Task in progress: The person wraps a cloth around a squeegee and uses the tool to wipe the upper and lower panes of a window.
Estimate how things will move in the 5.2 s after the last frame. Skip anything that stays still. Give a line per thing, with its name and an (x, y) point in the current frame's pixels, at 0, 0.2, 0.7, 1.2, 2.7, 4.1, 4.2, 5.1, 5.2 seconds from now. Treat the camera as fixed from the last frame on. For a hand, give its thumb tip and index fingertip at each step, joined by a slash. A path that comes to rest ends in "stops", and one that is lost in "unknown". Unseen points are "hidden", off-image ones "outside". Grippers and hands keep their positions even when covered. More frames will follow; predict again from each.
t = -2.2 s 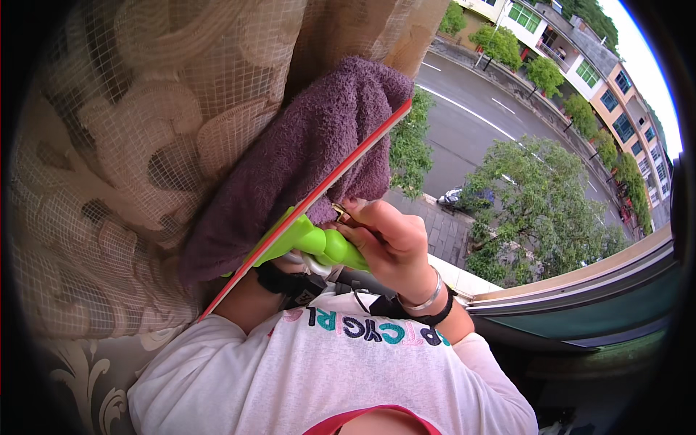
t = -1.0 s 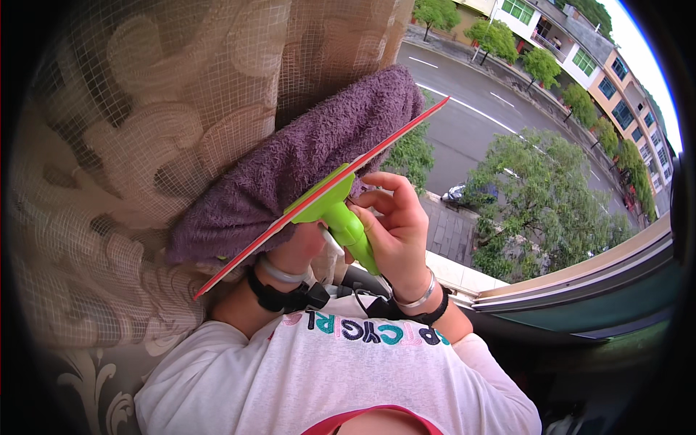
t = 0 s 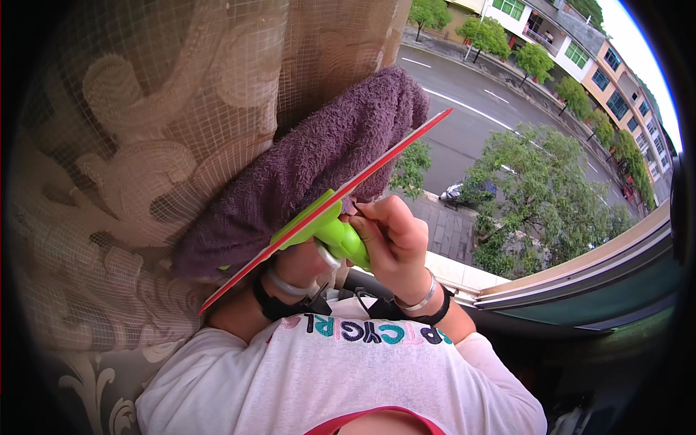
green squeegee with long metal pole: (329, 229) (326, 228) (324, 220) (387, 288) (445, 134) hidden hidden hidden hidden
purple cloth: (302, 169) (299, 167) (298, 163) (477, 230) outside hidden hidden hidden hidden
left hand: (316, 203)/(349, 211) (313, 201)/(348, 213) (328, 223)/(350, 213) (398, 265)/(411, 248) (508, 81)/(492, 79) unknown
right hand: (353, 216)/(360, 211) (348, 218)/(357, 212) (350, 211)/(358, 202) (446, 192)/(446, 203) (385, 238)/(383, 244) (604, 113)/(601, 124) (620, 86)/(615, 95) (628, 111)/(628, 115) (612, 153)/(610, 158)

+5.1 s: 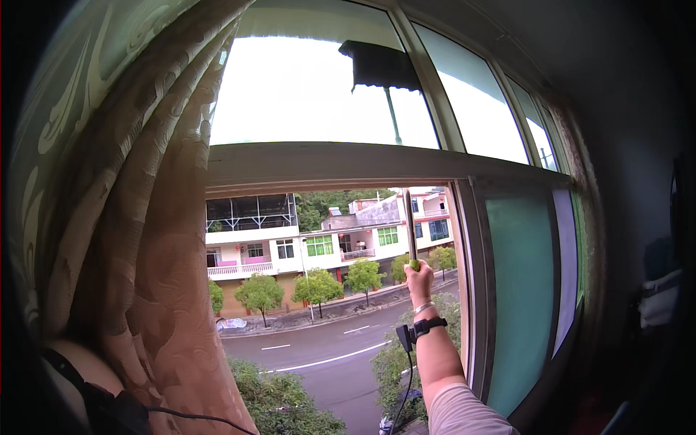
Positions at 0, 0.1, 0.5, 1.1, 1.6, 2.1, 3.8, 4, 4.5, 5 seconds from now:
green squeegee with long metal pole: (406, 192) (422, 204) (422, 200) (384, 84) (372, 76) (331, 73) (253, 204) (259, 106) (251, 210) (249, 130)
purple cloth: (382, 66) (401, 98) (392, 71) (377, 26) (370, 26) (340, 18) (253, 72) (265, 30) (249, 83) (243, 52)
beige lace curtain: (172, 204) (176, 192) (172, 168) (161, 188) (161, 188) (161, 188) (104, 149) (99, 161) stops
right hand: (410, 263)/(412, 264) (425, 300)/(428, 304) (424, 262)/(428, 264) (391, 159)/(388, 160) (390, 147)/(386, 143) (338, 152)/(343, 147) (266, 317)/(269, 312) (254, 218)/(259, 218) (269, 340)/(275, 336) (264, 282)/(269, 279)

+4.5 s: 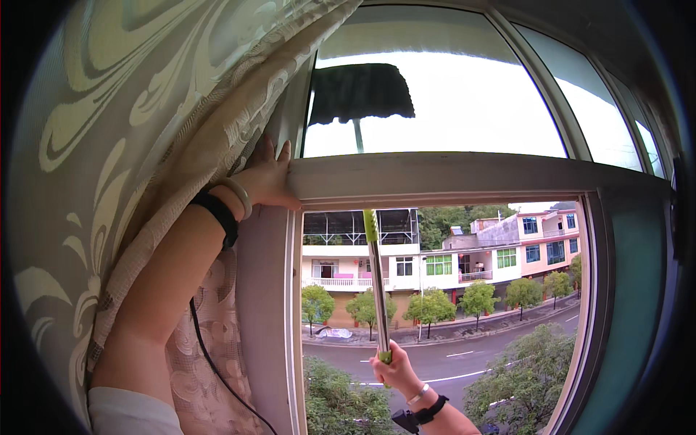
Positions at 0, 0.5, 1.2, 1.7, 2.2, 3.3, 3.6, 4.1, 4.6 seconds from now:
green squeegee with long metal pole: (371, 223) (367, 140) (378, 287) (401, 93) (436, 212) (495, 242) (505, 210) (500, 109) (532, 212)
purple cloth: (359, 92) (346, 60) (353, 133) (383, 25) (402, 67) (468, 110) (471, 77) (480, 38) (508, 95)
left hand: (291, 208)/(281, 138) (297, 209)/(282, 139) (295, 211)/(280, 141) (304, 207)/(292, 138) (295, 210)/(285, 145) (289, 210)/(280, 147) (286, 210)/(278, 147) (290, 209)/(283, 153) (281, 209)/(276, 156)
right hand: (370, 357)/(378, 354) (378, 297)/(384, 295) (383, 399)/(390, 402) (413, 192)/(415, 190) (438, 297)/(440, 299) (481, 357)/(486, 362) (499, 301)/(501, 305) (504, 211)/(506, 214) (523, 321)/(525, 325)

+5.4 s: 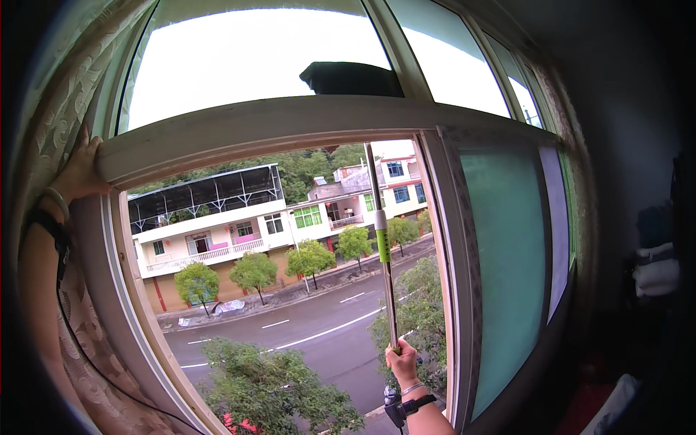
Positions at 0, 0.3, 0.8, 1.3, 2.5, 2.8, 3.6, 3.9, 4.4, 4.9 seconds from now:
green squeegee with long metal pole: (382, 234) (365, 205) (384, 227) (327, 230) (376, 235) (380, 210) (297, 214) (366, 198) (230, 185) (352, 155)
purple cloth: (353, 80) (350, 73) (355, 74) (274, 74) (334, 78) (362, 73) (231, 76) (364, 71) (168, 59) (339, 35)
right hand: (387, 345)/(390, 350) (363, 305)/(365, 304) (382, 321)/(388, 333) (355, 326)/(365, 335) (374, 332)/(380, 339) (368, 305)/(373, 314) (322, 315)/(335, 326) (346, 298)/(352, 309) (281, 283)/(295, 288) (344, 241)/(351, 253)

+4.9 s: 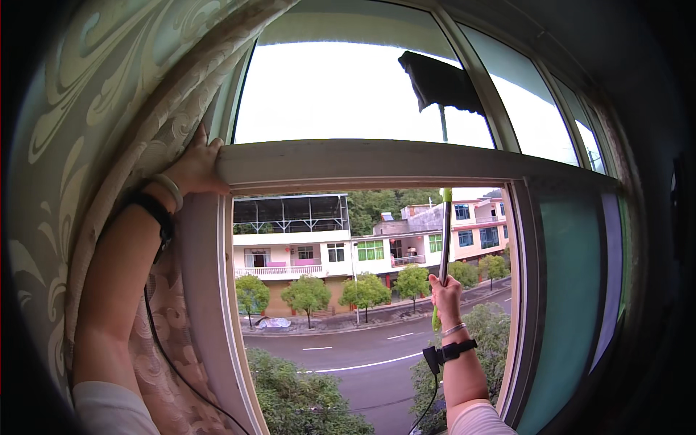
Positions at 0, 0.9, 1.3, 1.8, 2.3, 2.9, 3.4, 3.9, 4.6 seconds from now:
green squeegee with long metal pole: (447, 196) (410, 193) (434, 192) (317, 110) (328, 224) (330, 254) (306, 245) (304, 309) (337, 301)
purple cloth: (440, 84) (364, 61) (441, 75) (294, 34) (293, 99) (291, 113) (280, 112) (276, 202) (305, 128)
right hand: (431, 273)/(435, 284) (406, 256)/(413, 267) (411, 252)/(415, 262) (329, 209)/(339, 218) (346, 330)/(354, 338) (345, 369)/(353, 374) (311, 350)/(319, 356) (321, 410)/(330, 413) (339, 406)/(344, 412)

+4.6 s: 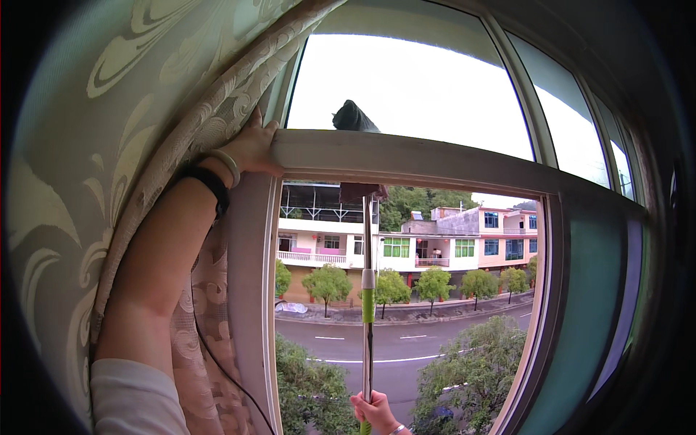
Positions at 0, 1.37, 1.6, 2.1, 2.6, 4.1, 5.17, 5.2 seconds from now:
green squeegee with long metal pole: (368, 291) (339, 233) (328, 264) (333, 259) (344, 263) (357, 274) (349, 257) (350, 257)
purple cloth: (355, 121) (334, 103) (329, 116) (334, 113) (333, 117) (337, 192) (340, 119) (341, 119)
right hand: (353, 395)/(357, 401) (330, 323)/(335, 311) (313, 286)/(319, 286) (320, 263)/(326, 273) (332, 274)/(337, 278) (348, 286)/(353, 289) (334, 258)/(343, 260) (337, 256)/(347, 259)

